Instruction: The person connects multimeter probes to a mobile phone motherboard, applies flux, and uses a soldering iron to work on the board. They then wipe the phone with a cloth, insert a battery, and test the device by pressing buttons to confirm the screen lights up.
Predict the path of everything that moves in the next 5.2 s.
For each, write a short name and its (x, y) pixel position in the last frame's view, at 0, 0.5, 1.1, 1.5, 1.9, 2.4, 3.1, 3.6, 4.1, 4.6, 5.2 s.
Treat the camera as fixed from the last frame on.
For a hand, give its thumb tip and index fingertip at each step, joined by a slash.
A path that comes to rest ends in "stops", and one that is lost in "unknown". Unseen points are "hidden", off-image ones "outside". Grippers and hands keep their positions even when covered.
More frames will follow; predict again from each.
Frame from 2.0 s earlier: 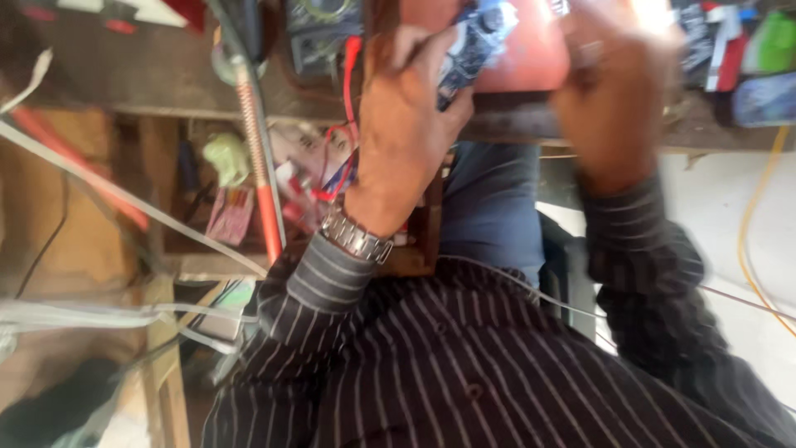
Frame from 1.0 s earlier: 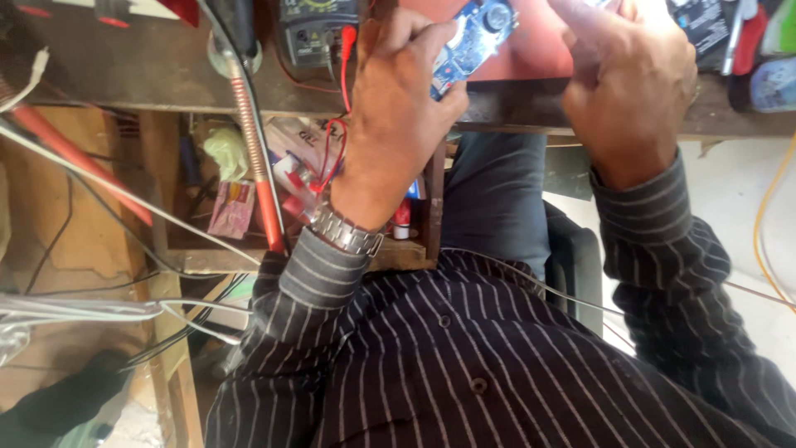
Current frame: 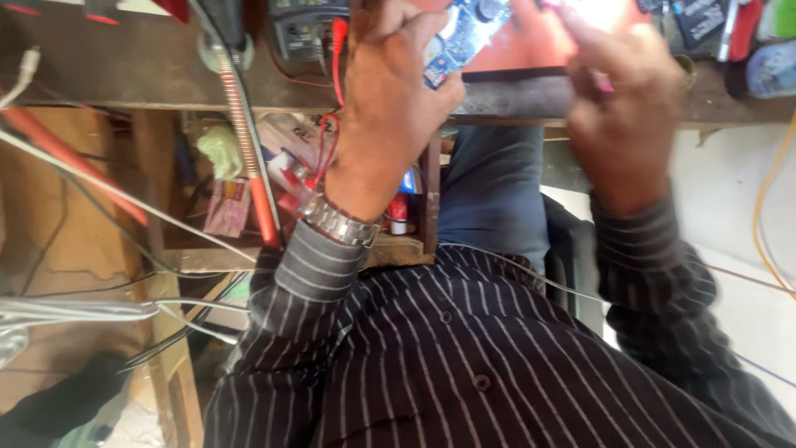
phone motherboard with screen: (464, 37) (460, 39) (459, 40) (454, 43) (462, 39) (444, 49) (439, 54) (428, 57) stops
pink cleaning brush: (570, 35) (520, 53) (523, 45) (513, 30) (492, 29) (469, 28) (482, 40) (456, 44) (457, 41) (470, 39) (447, 58)
left hand: (449, 70)/(444, 18) (453, 72)/(445, 19) (454, 70)/(446, 19) (454, 67)/(438, 15) (453, 70)/(426, 19) (456, 69)/(420, 22) (453, 70)/outside (441, 86)/(387, 16) (442, 83)/(391, 17) (444, 83)/(389, 13) (438, 84)/(390, 34)
right hand: (583, 76)/(553, 18) (562, 94)/(539, 51) (561, 91)/(540, 47) (553, 78)/(531, 37) (535, 36)/(498, 0) (520, 70)/(482, 29) (534, 67)/(496, 36) (513, 99)/(468, 60) (515, 97)/(468, 62) (507, 106)/(453, 55) (518, 92)/(472, 63)

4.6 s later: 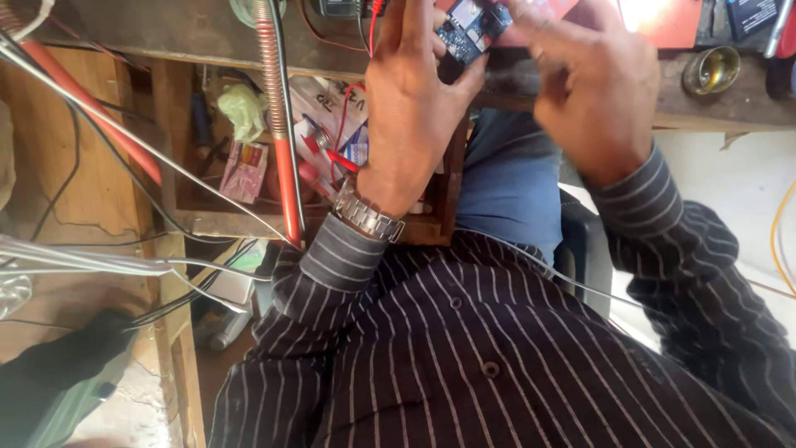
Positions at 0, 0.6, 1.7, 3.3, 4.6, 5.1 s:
phone motherboard with screen: (471, 25) (471, 29) (478, 19) outside (519, 18) (501, 30)
pink cleaning brush: (520, 7) (491, 29) hidden hidden outside outside
left hand: (481, 57)/outside (477, 56)/outside (480, 54)/outside (532, 41)/outside (513, 67)/(505, 68) (481, 71)/(480, 75)
right hand: (548, 84)/(501, 24) (561, 71)/(518, 35) (569, 47)/(535, 23) unknown

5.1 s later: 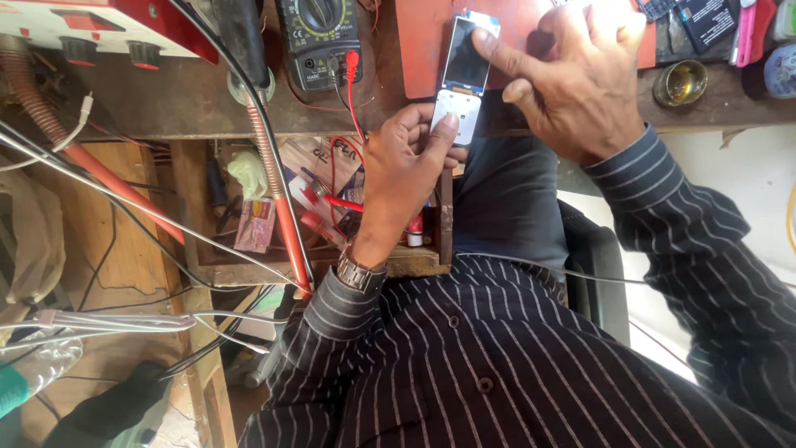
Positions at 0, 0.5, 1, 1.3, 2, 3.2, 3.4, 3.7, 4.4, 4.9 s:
phone motherboard with screen: (465, 78) (466, 81) (464, 80) (465, 80) (460, 45) stops
left hand: (453, 115)/(455, 116) (453, 117)/(453, 119) (452, 118)/(454, 121) (453, 117)/(454, 119) (452, 106)/(465, 100) unknown
right hand: (514, 76)/(487, 39) (505, 71)/outside (489, 31)/outside (501, 6)/outside (478, 116)/(471, 75) (514, 103)/(527, 62) (535, 100)/(547, 70) (552, 103)/(565, 73) (572, 275)/(588, 206) (651, 402)/(599, 296)

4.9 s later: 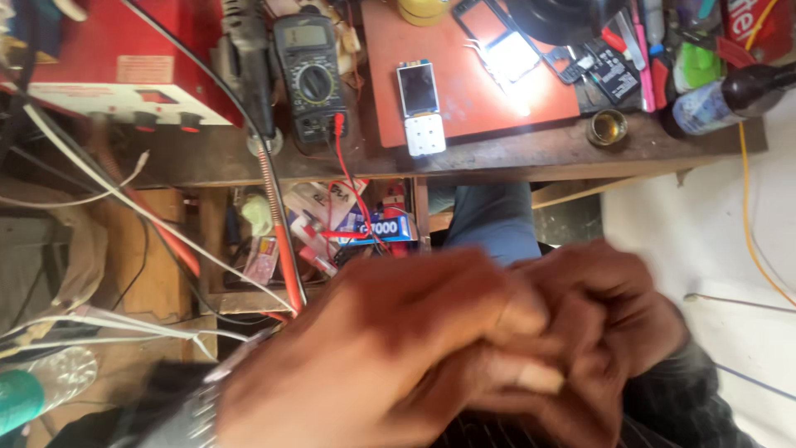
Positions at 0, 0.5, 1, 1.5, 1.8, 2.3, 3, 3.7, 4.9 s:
brown cloth: (560, 348) (555, 245) (530, 190) (502, 165) (462, 143) (469, 132) (448, 139) (466, 131) (462, 131)
left hand: (541, 362)/(525, 327) (532, 218)/(515, 193) (482, 118)/(429, 90) (432, 132)/(408, 69) (416, 143)/(400, 92) (424, 140)/(402, 99) stops
right hand: (564, 347)/(525, 272) (595, 290)/(601, 255) (600, 189)/(557, 167) (515, 142)/(520, 121) (465, 160)/(441, 141) (471, 124)/(448, 101) (453, 125)/(441, 121) (468, 120)/(450, 111) (459, 121)/(444, 112)

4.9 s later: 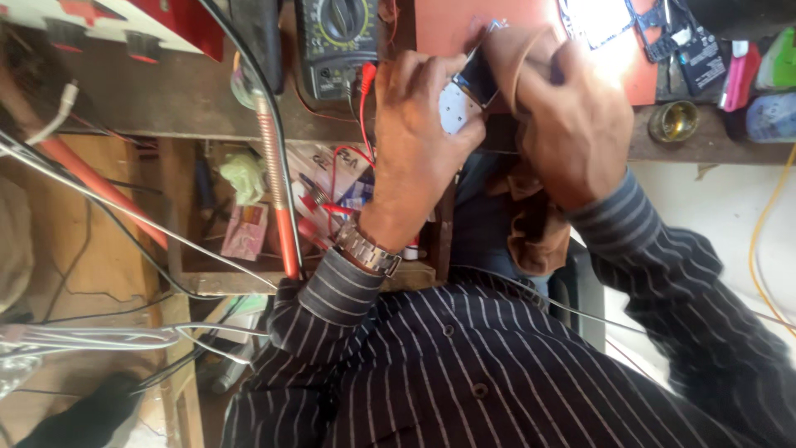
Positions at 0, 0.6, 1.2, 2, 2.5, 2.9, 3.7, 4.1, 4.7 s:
brown cloth: (525, 112) (525, 125) (523, 126) (504, 111) (503, 110) (511, 108) (501, 110) (548, 161) (517, 119)
left hand: (472, 117)/(458, 62) (475, 118)/(460, 62) (469, 119)/(457, 62) (463, 120)/(456, 65) (472, 118)/(457, 64) (471, 118)/(458, 65) (467, 115)/(457, 64) (469, 124)/(449, 73) (469, 121)/(446, 82)
right hand: (524, 98)/(507, 82) (524, 85)/(499, 68) (520, 88)/(503, 68) (507, 108)/(493, 93) (517, 95)/(493, 79) (520, 106)/(501, 90) (522, 102)/(507, 96) (587, 81)/(581, 35) (509, 143)/(502, 112)

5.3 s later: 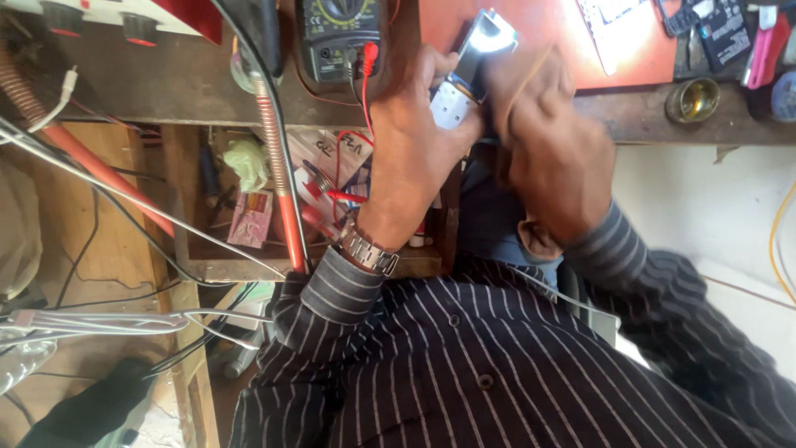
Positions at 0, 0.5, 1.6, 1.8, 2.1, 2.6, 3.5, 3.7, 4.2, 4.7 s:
brown cloth: (520, 100) (526, 111) (507, 88) (504, 85) (506, 89) (497, 93) (500, 97) (513, 94) (507, 88) (507, 83)
right hand: (522, 112)/(509, 83) (525, 104)/(502, 80) (517, 105)/(502, 67) (526, 107)/(502, 77) (520, 94)/(495, 64) (522, 108)/(488, 74) (500, 112)/(490, 71) (506, 114)/(512, 69) (510, 101)/(531, 46) (494, 110)/(513, 79)

